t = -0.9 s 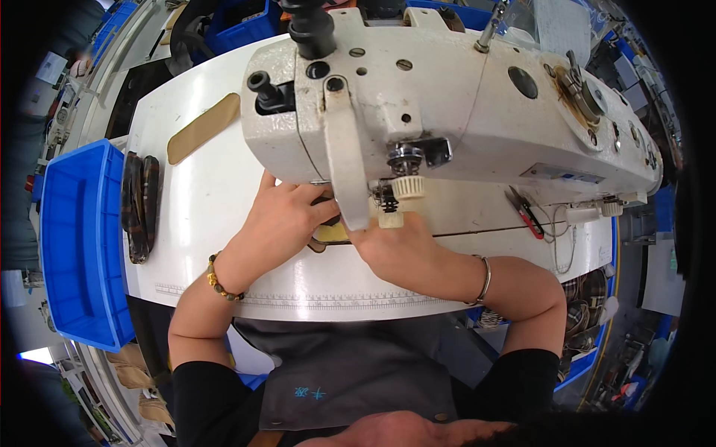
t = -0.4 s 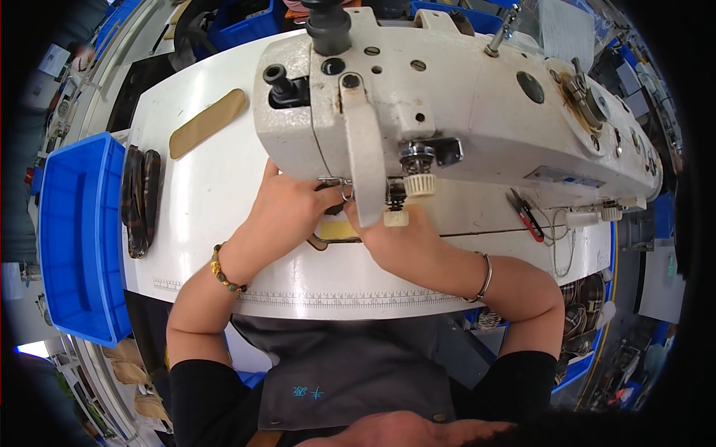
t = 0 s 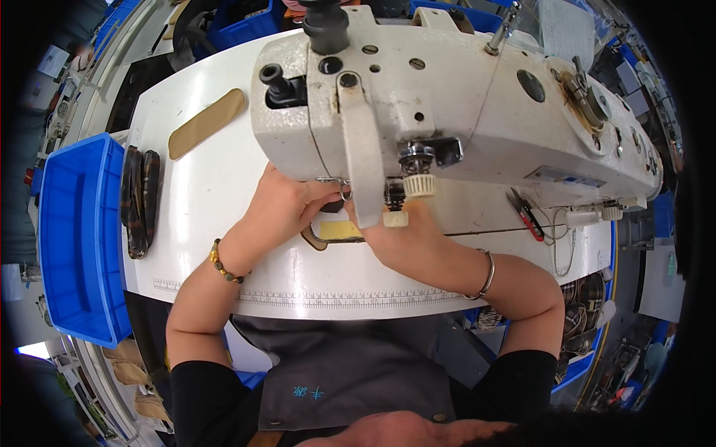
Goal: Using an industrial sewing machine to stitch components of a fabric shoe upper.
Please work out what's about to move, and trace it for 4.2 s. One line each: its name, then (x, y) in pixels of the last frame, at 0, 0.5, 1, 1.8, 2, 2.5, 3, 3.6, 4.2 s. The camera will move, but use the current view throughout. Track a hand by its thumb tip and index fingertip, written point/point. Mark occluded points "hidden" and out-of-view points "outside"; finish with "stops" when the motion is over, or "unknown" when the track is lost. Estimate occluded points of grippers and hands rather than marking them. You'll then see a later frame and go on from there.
dark plaid fabric shoe upper with tan lining: (330, 205) (302, 183) (271, 166) (269, 158) (270, 156) (267, 169) (260, 169) (267, 179) (266, 184)
right hand: (371, 219)/(360, 205) (369, 223)/(354, 202) (372, 214)/(364, 203) (361, 212)/(360, 201) (368, 215)/(364, 205) (368, 216)/(365, 208) (352, 204)/(353, 200) (379, 224)/(363, 206) (377, 232)/(364, 214)

